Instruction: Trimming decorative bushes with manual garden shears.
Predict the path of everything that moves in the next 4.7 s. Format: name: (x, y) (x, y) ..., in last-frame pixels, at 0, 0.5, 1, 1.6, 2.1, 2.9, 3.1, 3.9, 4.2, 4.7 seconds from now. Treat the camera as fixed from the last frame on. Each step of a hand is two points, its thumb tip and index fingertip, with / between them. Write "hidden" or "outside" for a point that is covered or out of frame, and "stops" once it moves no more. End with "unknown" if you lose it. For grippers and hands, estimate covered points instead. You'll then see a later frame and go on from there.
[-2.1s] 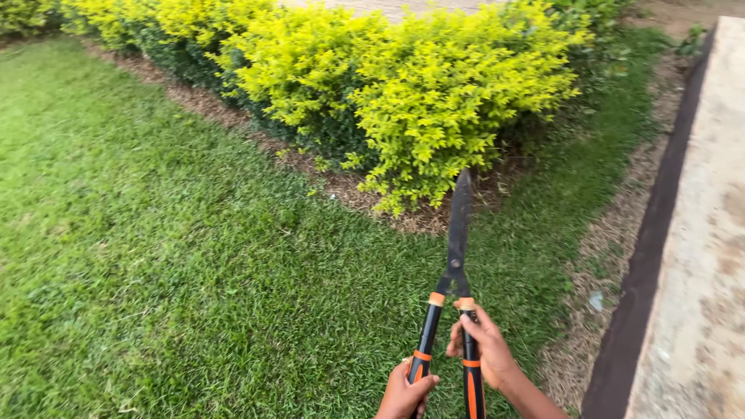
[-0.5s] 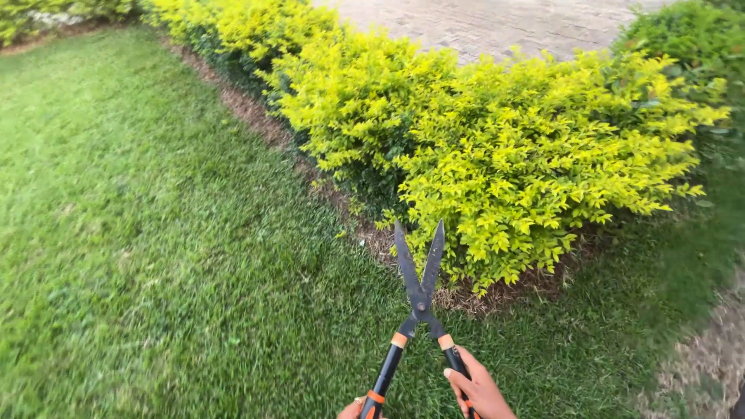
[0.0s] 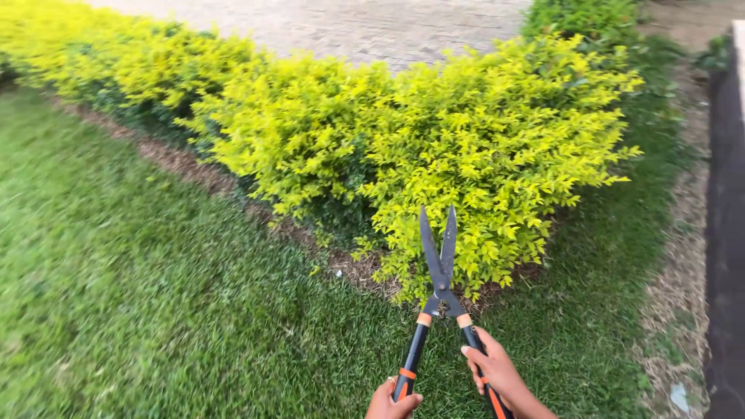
black and orange garden shears: (442, 296) (477, 300) (498, 270) (505, 235) (489, 238) (503, 208) (501, 209) (506, 223) (502, 198) (524, 216)
left hand: (417, 399)/(411, 385) (427, 391)/(423, 380) (453, 349)/(445, 338) (500, 322)/(489, 317) (499, 332)/(488, 328) (515, 291)/(506, 286) (518, 293)/(509, 290) (484, 305)/(479, 300) (495, 274)/(490, 274) (514, 302)/(506, 297)
right hand: (466, 351)/(463, 331) (509, 354)/(503, 336) (535, 315)/(525, 304) (535, 272)/(528, 266) (525, 272)/(520, 268) (523, 243)/(523, 242) (526, 246)/(525, 243) (545, 254)/(538, 252) (522, 231)/(522, 231) (541, 251)/(543, 251)

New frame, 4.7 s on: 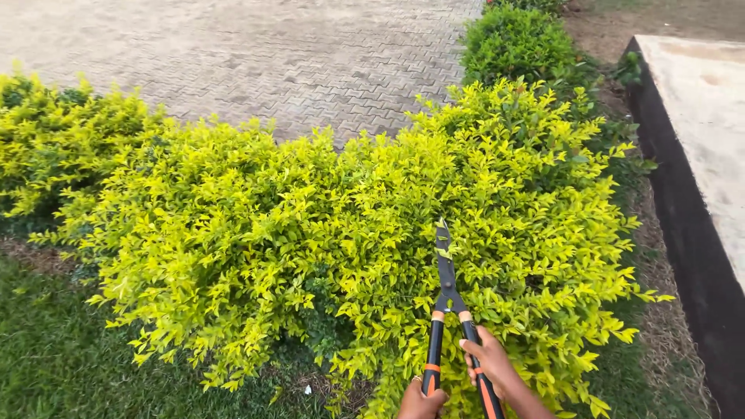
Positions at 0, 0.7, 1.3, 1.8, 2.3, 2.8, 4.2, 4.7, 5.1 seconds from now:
black and orange garden shears: (448, 293) (438, 276) (430, 259) (432, 267) (435, 272) (461, 276) (492, 312) (501, 274) (479, 279)
left hand: (442, 395)/(435, 385) (389, 360)/(381, 353) (420, 351)/(417, 346) (427, 365)/(420, 356) (436, 367)/(430, 366) (418, 372)/(414, 366) (417, 385)/(417, 379) (479, 369)/(474, 363) (466, 386)/(460, 377)
right hand: (463, 344)/(466, 343) (480, 316)/(473, 310) (449, 299)/(447, 294) (456, 306)/(453, 298) (453, 316)/(452, 312) (498, 324)/(490, 313) (524, 373)/(516, 362) (510, 326)/(511, 322) (497, 331)/(494, 326)

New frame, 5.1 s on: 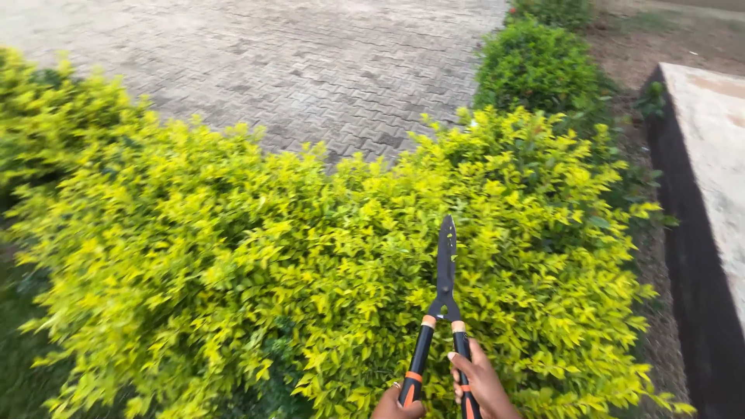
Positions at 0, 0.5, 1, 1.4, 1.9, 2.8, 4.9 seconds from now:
black and orange garden shears: (445, 298) (400, 310) (371, 328) (367, 346) (375, 334) (382, 298) (374, 305)
left hand: (419, 406)/(415, 396) (342, 400)/(356, 401) outside outside (307, 418)/(328, 412) (348, 383)/(354, 376) (357, 403)/(360, 387)
right hand: (454, 356)/(453, 350) (438, 367)/(432, 356) (411, 382)/(406, 371) (399, 408)/(394, 390) (408, 391)/(402, 373) (405, 347)/(403, 340) (398, 353)/(398, 346)

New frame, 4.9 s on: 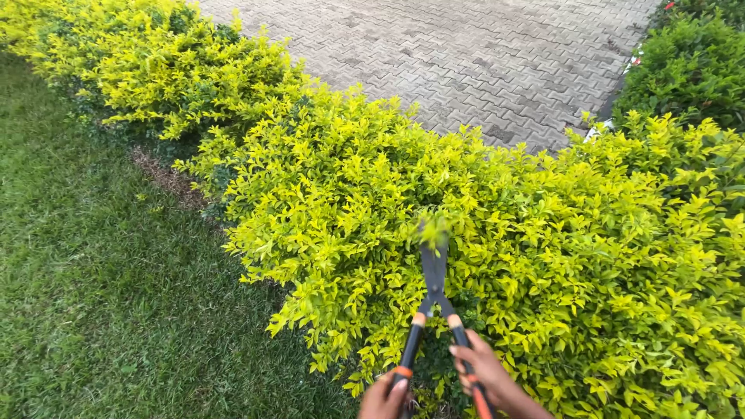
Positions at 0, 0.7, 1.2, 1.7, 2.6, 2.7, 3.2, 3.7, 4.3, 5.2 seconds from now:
black and orange garden shears: (435, 297) (413, 290) (370, 296) (331, 280) (244, 269) (237, 262) (189, 234) (178, 225) (154, 204) (117, 212)
left hand: (403, 386)/(407, 373) (373, 382)/(381, 372) unknown
right hand: (453, 349)/(454, 343) (445, 343)/(439, 330) (406, 344)/(401, 335) (356, 322)/(352, 312) (271, 308)/(269, 300) (262, 299)/(261, 292) (225, 262)/(224, 259) (213, 249)/(210, 244) (180, 233)/(179, 226) (164, 234)/(158, 229)

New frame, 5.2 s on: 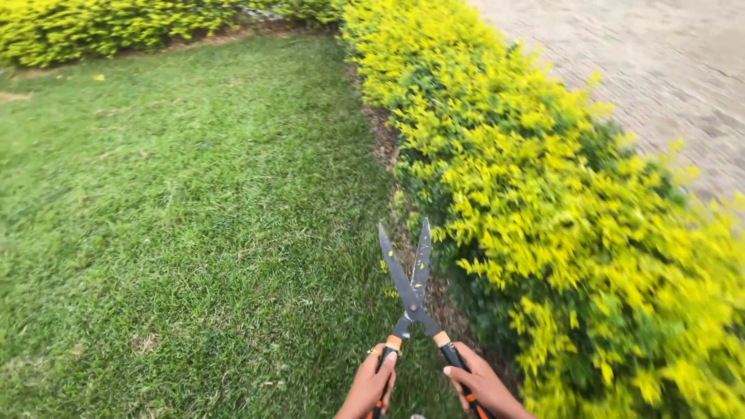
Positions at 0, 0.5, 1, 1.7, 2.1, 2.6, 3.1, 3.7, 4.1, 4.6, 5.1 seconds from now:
black and orange garden shears: (413, 313) (394, 314) (376, 306) (322, 339) (301, 335) (307, 318) (314, 283) (310, 255) (303, 241) (305, 230) (308, 202)
left hand: (391, 358)/(395, 355) (382, 337)/(384, 324) (360, 312)/(371, 327) (313, 340)/(331, 344) (280, 338)/(308, 338) (294, 322)/(310, 323) (312, 292)/(309, 303) (296, 260)/(308, 253) (295, 249)/(307, 245) (297, 238)/(305, 238) (299, 207)/(311, 204)
right hand: (449, 373)/(442, 357) (432, 346)/(437, 349) (410, 339)/(420, 342) (356, 383)/(366, 364) (337, 375)/(347, 356) (348, 354)/(351, 339) (351, 312)/(355, 311) (334, 270)/(338, 277) (304, 240)/(304, 231) (302, 231)/(311, 225) (310, 203)/(318, 204)

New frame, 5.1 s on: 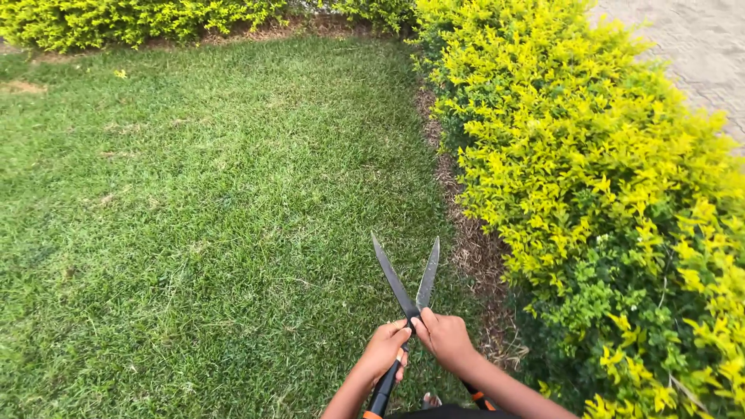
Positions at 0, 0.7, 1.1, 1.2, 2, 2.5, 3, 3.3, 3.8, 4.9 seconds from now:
black and orange garden shears: (414, 322) (415, 293) (423, 273) (428, 265) (450, 239) (440, 238) (432, 244) (434, 244) (438, 247) (432, 253)
left hand: (405, 332)/(418, 325) (407, 303)/(418, 297) (415, 284)/(422, 275) (420, 277)/(429, 267) (433, 264)/(441, 228) (426, 257)/(436, 229) (427, 248)/(431, 241) (426, 250)/(425, 236) (429, 255)/(430, 234) (425, 255)/(427, 246)
right hand: (417, 323)/(427, 324) (418, 289)/(427, 294) (427, 282)/(429, 270) (429, 273)/(431, 264) (460, 249)/(455, 248) (447, 243)/(442, 249) (436, 258)/(436, 249) (436, 260)/(437, 251) (440, 260)/(439, 248) (432, 265)/(433, 252)

